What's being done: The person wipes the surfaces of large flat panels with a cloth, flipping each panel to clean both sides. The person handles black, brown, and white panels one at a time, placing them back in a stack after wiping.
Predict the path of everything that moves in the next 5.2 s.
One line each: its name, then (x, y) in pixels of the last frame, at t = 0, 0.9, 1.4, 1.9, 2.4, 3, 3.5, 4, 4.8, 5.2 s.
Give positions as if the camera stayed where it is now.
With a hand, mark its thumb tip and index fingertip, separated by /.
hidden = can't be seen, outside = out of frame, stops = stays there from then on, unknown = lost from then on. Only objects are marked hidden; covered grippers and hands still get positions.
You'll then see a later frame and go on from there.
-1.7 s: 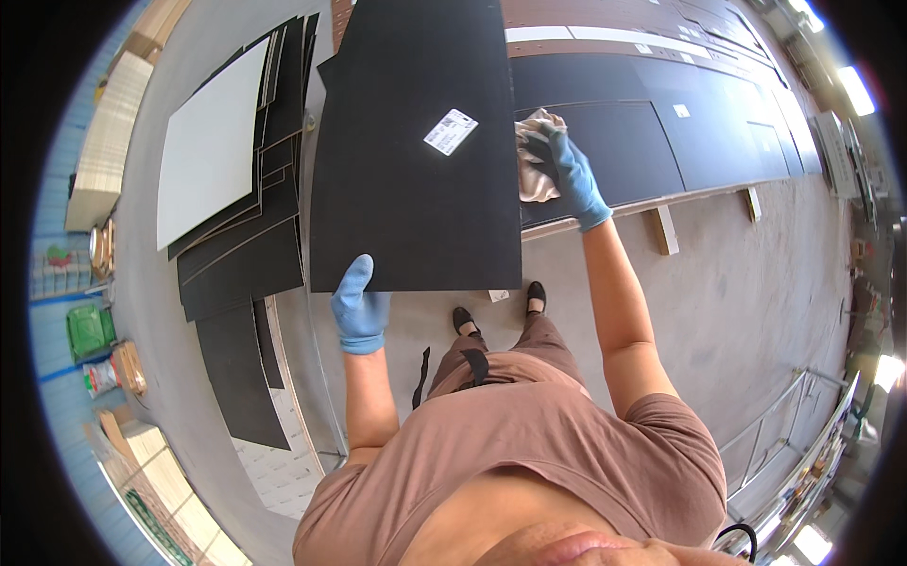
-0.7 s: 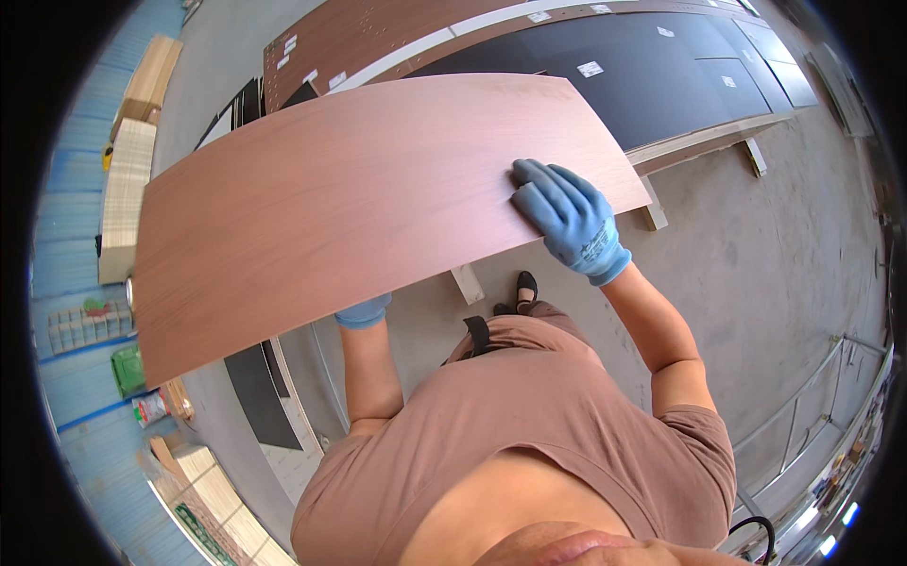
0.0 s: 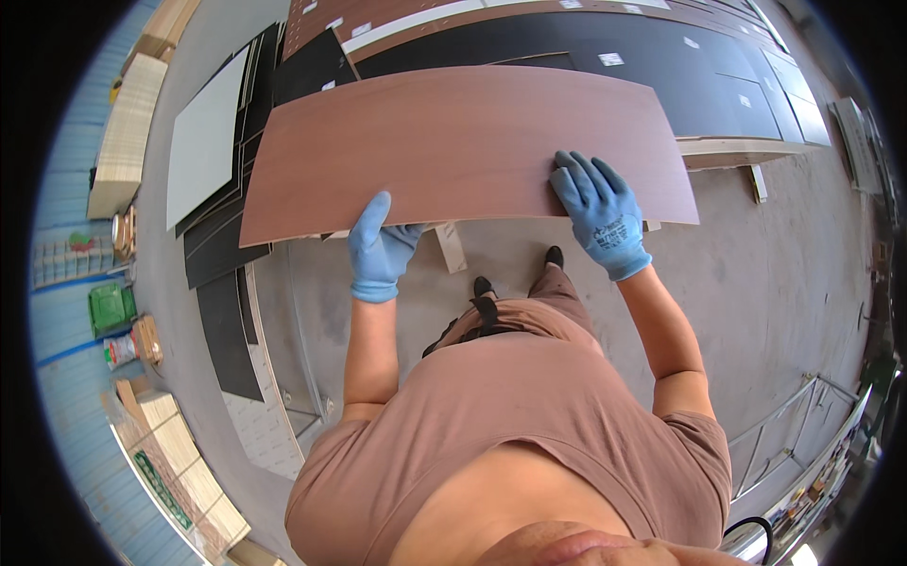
beige cloth: hidden (401, 117) (434, 55) (353, 12) (723, 334) (791, 210) (740, 328) (821, 248) (820, 219) (798, 178)
black and brown panel: (461, 149) (254, 190) (261, 170) (473, 80) (686, 207) (741, 265) (737, 206) (770, 217) (826, 173) (803, 138)
left hand: (386, 196)/(391, 171) (251, 321)/(242, 306) (254, 270)/(248, 257) (466, 184)/(465, 150) (627, 251)/(633, 254) (705, 309)/(699, 308) (714, 191)/(719, 187) (750, 225)/(764, 200) (812, 142)/(795, 114) (736, 116)/(716, 103)
right hand: (577, 196)/(565, 172) (419, 159)/(404, 110) (460, 52)/(461, 44) (372, 110)/(357, 65) (737, 323)/(733, 330) (769, 199)/(768, 199) (732, 330)/(731, 329) (757, 258)/(774, 249) (834, 216)/(833, 219) (806, 179)/(807, 177)

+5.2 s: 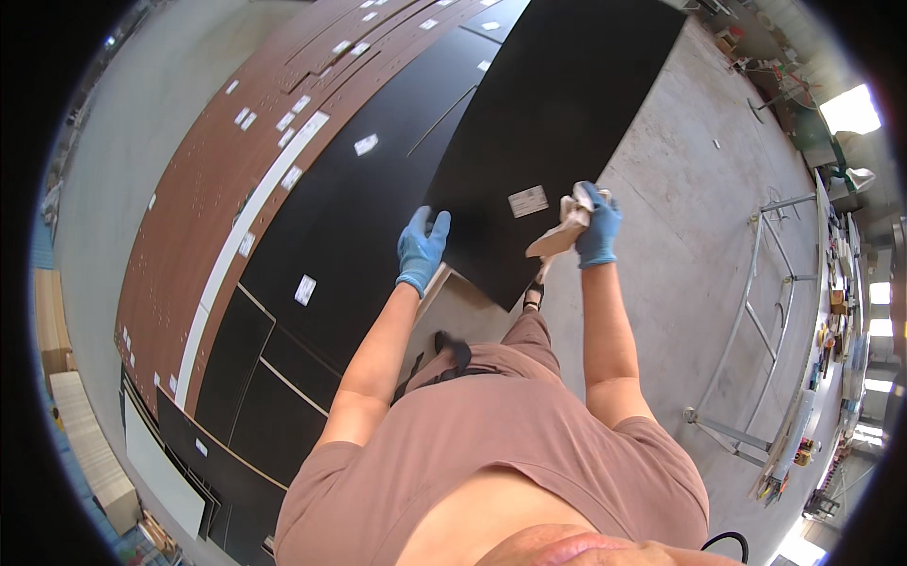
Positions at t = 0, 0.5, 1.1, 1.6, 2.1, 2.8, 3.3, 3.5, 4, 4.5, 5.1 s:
beige cloth: (565, 226) (544, 169) (569, 114) (573, 107) (572, 106) (569, 105) (571, 106) (582, 105) (629, 105) (555, 106) (377, 331)
black and brown panel: (553, 127) (516, 98) (543, 64) (549, 60) (551, 56) (550, 53) (544, 54) (549, 55) (540, 58) stops
left hand: (446, 216)/(423, 210) (432, 141)/(415, 161) (480, 70)/(460, 77) (488, 64)/(470, 69) (551, 99)/(533, 73) (555, 120)/(538, 85) (554, 125)/(539, 90) (554, 125)/(539, 91) (558, 123)/(540, 90) (472, 144)/(433, 138) (331, 476)/(345, 495)
right hand: (587, 186)/(587, 182) (552, 137)/(553, 139) (573, 90)/(575, 97) (576, 83)/(578, 95) (577, 85)/(579, 91) (573, 87)/(575, 93) (574, 84)/(578, 93) (589, 86)/(592, 92) (648, 92)/(645, 94) (566, 94)/(560, 87) (365, 293)/(359, 296)

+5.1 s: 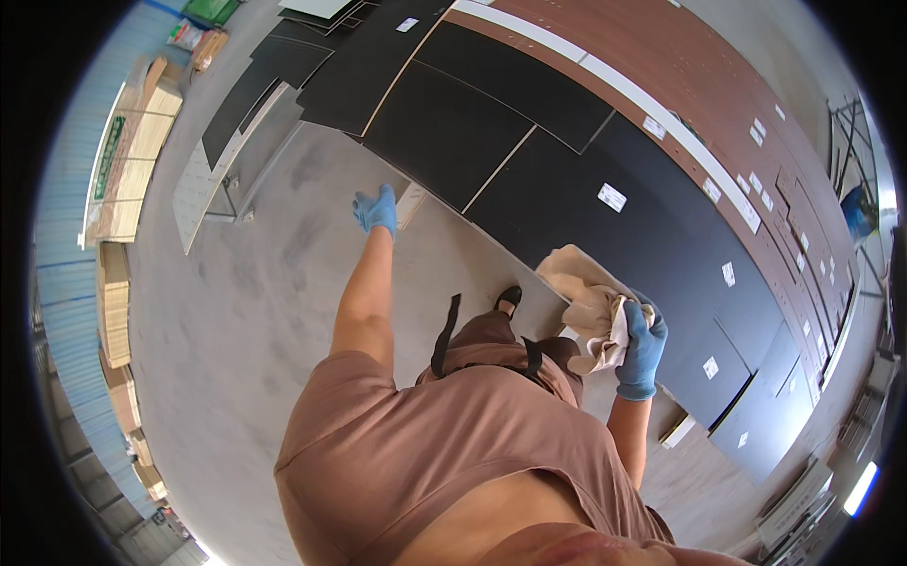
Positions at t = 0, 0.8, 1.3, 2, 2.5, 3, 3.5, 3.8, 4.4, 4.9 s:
beige cloth: (591, 307) (448, 202) (385, 158) (490, 23) (527, 110) (614, 198) (655, 252) (749, 484) outside (681, 553)
black and brown panel: (371, 64) (371, 64) (364, 55) (441, 27) (469, 62) (539, 80) (552, 281) (587, 365) (632, 450) (602, 469)
left hand: (385, 184)/(359, 195) (320, 127)/(323, 139) (313, 115)/(315, 119) (419, 46)/(409, 43) (420, 45)/(407, 23) (487, 48)/(510, 47) (495, 210)/(555, 207) (487, 316)/(532, 329) (553, 389)/(586, 397) (559, 437)/(585, 440)
right hand: (633, 305)/(627, 293) (461, 181)/(460, 183) (398, 136)/(402, 140) outside/(481, 8) (507, 104)/(514, 97) (647, 182)/(649, 184) (661, 270)/(701, 266) (797, 486)/(820, 492) outside (651, 545)/(667, 565)

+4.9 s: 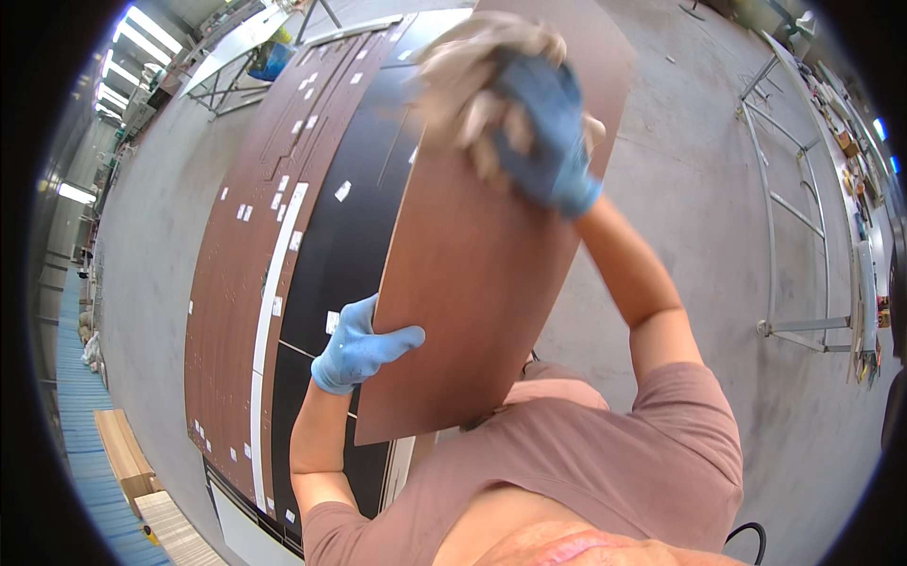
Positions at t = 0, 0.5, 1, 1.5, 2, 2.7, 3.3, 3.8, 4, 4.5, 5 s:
beige cloth: (482, 88) (511, 98) (533, 106) (500, 258) (555, 173) (621, 70) (568, 76) (516, 74) (486, 78) (455, 59) (454, 65)
black and brown panel: (479, 241) (495, 187) (469, 241) (373, 233) (472, 180) outside (470, 56) (428, 106) (415, 108) (404, 80) (404, 74)
left hand: (417, 335)/(424, 301) (381, 331)/(388, 297) (410, 244)/(419, 228) (310, 241)/(324, 223) (385, 170)/(404, 165) (403, 26)/(445, 26) (395, 165)/(404, 173) (359, 182)/(369, 195) (350, 171)/(358, 188) (345, 133)/(354, 149) (350, 112)/(350, 129)
right hand: (506, 126)/(507, 86) (618, 149)/(609, 150) (531, 71)/(538, 51) (509, 302)/(505, 279) (608, 169)/(575, 166) (633, 46)/(636, 45) (576, 46)/(566, 35) (521, 67)/(503, 47) (482, 69)/(474, 64) (448, 36)/(441, 42) (446, 51)/(443, 47)

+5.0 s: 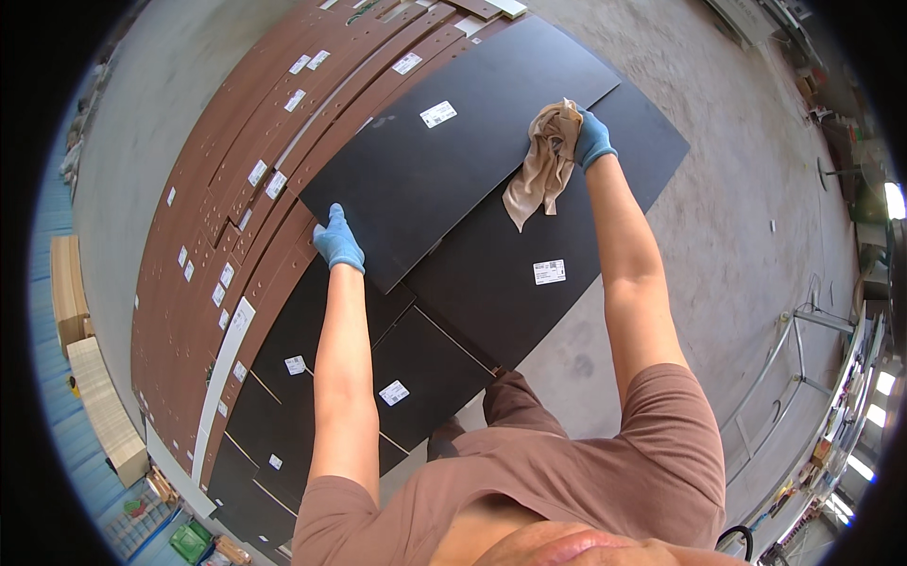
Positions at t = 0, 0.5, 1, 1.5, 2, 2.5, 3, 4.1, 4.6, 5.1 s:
beige cloth: (546, 158) (540, 162) (538, 163) (540, 162) (580, 161) (582, 184) (578, 177) (576, 175) (656, 178) (439, 394)
black and brown panel: (456, 149) (458, 144) (458, 144) (460, 144) (482, 159) (495, 175) (494, 167) (494, 158) (479, 151) (479, 151)
left hand: (335, 202)/(331, 218) (360, 216)/(328, 218) (367, 218)/(329, 218) (342, 213)/(335, 215) (346, 247)/(343, 263) (373, 250)/(361, 254) (378, 244)/(366, 245) (478, 261)/(449, 223) (476, 255)/(449, 218) (400, 395)/(421, 344)
right hand: (550, 128)/(551, 111) (554, 101)/(557, 106) (554, 103)/(563, 108) (562, 103)/(560, 109) (599, 120)/(585, 117) (599, 137)/(591, 137) (595, 125)/(592, 131) (590, 127)/(589, 127) (655, 162)/(649, 132) (408, 374)/(395, 343)

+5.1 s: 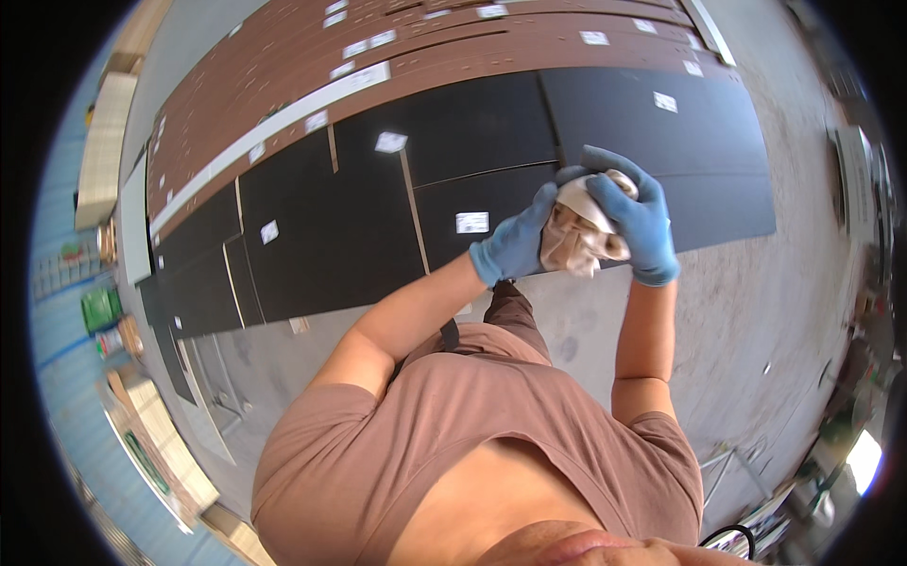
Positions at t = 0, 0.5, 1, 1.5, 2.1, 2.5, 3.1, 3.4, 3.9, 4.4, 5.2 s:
beige cloth: (584, 224) (270, 370) (224, 389) (198, 387) (184, 422) (162, 402) (164, 381) (169, 374) (176, 346) stops
left hand: (554, 200)/(584, 182) (256, 353)/(267, 333) (219, 398)/(220, 372) (199, 412)/(201, 399) (185, 426)/(185, 420) (178, 420)/(185, 410) (162, 387)/(166, 380) (167, 382)/(173, 376) (201, 400)/(206, 409) (198, 396)/(205, 407) (176, 372)/(173, 374)
right hand: (595, 180)/(587, 158) (275, 399)/(249, 359) (222, 395)/(211, 377) (190, 372)/(190, 371) (172, 410)/(182, 416) (160, 402)/(161, 399) (164, 386)/(167, 380) (169, 373)/(170, 368) (178, 351)/(173, 341) (177, 354)/(173, 346) (178, 348)/(174, 338)

